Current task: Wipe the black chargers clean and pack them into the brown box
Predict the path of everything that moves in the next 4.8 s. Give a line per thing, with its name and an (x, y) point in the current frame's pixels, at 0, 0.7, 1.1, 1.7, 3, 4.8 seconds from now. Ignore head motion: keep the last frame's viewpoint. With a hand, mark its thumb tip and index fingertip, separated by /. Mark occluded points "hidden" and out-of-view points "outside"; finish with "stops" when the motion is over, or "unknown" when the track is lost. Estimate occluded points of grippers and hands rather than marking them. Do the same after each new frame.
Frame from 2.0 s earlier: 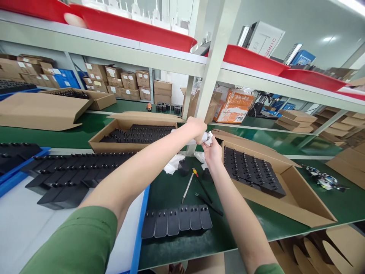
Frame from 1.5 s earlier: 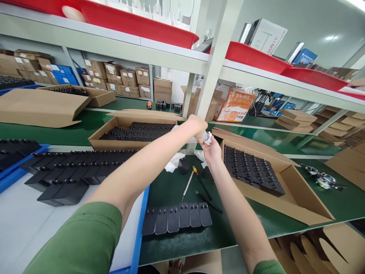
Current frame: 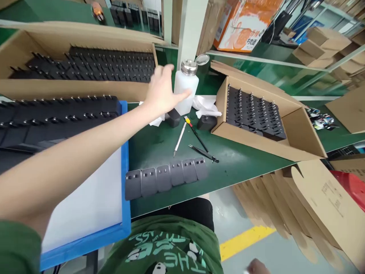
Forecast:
white wiping cloth: (202, 112) (207, 171) (209, 169) (203, 182) (202, 172) (219, 182)
bunch of three black chargers: (148, 181) (136, 179) (139, 175) (139, 175) (140, 171) (148, 179)
bunch of three black chargers: (189, 171) (193, 171) (196, 170) (197, 169) (196, 167) (190, 171)
left hand: (190, 95)/(181, 72) (193, 180)/(191, 169) (190, 176)/(192, 165) (190, 179)/(193, 163) (188, 176)/(193, 162) (149, 208)/(149, 155)

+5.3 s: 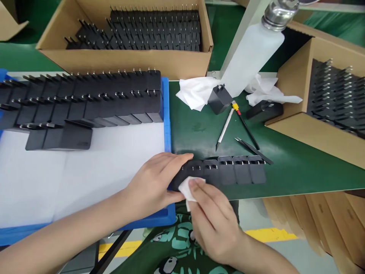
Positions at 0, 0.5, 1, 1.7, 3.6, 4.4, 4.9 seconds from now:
white wiping cloth: (190, 189) (208, 181) (234, 138) (227, 154) (205, 194) (199, 220) (243, 188)
bunch of three black chargers: (195, 173) (194, 175) (193, 176) (193, 168) (165, 209) (147, 242) (154, 250)
bunch of three black chargers: (242, 170) (242, 170) (242, 170) (243, 170) (226, 161) stops
left hand: (193, 184)/(193, 159) (195, 188)/(194, 153) (228, 250)/(248, 234) (246, 221)/(263, 189) (137, 179)/(176, 180) (114, 196)/(165, 189) (116, 207)/(164, 185)
right hand: (198, 209)/(188, 203) (209, 195)/(203, 184) (224, 140)/(210, 143) (235, 150)/(228, 168) (219, 234)/(190, 244) outside (275, 227)/(242, 229)

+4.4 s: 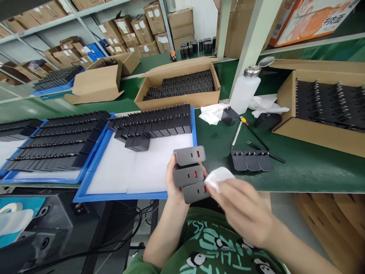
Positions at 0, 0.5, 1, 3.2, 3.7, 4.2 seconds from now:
white wiping cloth: (218, 179) (244, 159) (281, 163) hidden (279, 160) (279, 160)
bunch of three black chargers: (191, 175) (195, 176) (221, 168) outside outside outside
bunch of three black chargers: (250, 161) (250, 161) (250, 161) (250, 161) (250, 161) (262, 154)
left hand: (177, 153)/(198, 158) (178, 156)/(196, 158) (217, 158)/(205, 151) unknown
right hand: (222, 199)/(205, 190) (260, 170)/(237, 162) (305, 171)/(294, 162) outside unknown

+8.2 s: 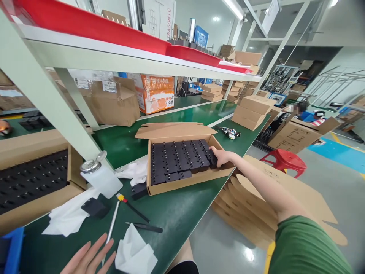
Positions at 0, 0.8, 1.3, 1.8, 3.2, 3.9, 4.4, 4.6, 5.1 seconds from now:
white wiping cloth: (135, 253) (194, 175) (209, 155) (205, 153) (204, 162) (217, 168) (159, 219) (119, 256) (132, 238)

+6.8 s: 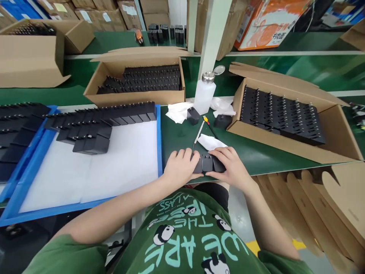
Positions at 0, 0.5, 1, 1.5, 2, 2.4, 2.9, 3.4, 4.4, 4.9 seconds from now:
white plastic dispenser bottle: (204, 94) (204, 94) (204, 94) (204, 94) (204, 94) (204, 94) (200, 95) (202, 92) (215, 76) (197, 78)
white wiping cloth: (211, 142) (211, 142) (215, 139) (252, 169) (242, 165) (233, 90) (209, 75) (213, 83) (233, 72) (219, 79)
left hand: (202, 175)/(194, 154) (182, 183)/(187, 149) (180, 173)/(183, 146) (179, 173)/(182, 145) (179, 170)/(181, 144) (178, 168)/(178, 142) (194, 109)/(189, 91) (204, 94)/(199, 89) (217, 79)/(213, 69) (206, 77)/(202, 67)
right hand: (207, 172)/(209, 153) (212, 173)/(211, 144) (223, 143)/(226, 146) (256, 163)/(256, 165) (247, 167)/(242, 161) (231, 92)/(228, 85) (206, 83)/(201, 76) (206, 82)/(209, 75) (239, 60)/(235, 61) (224, 66)/(221, 67)

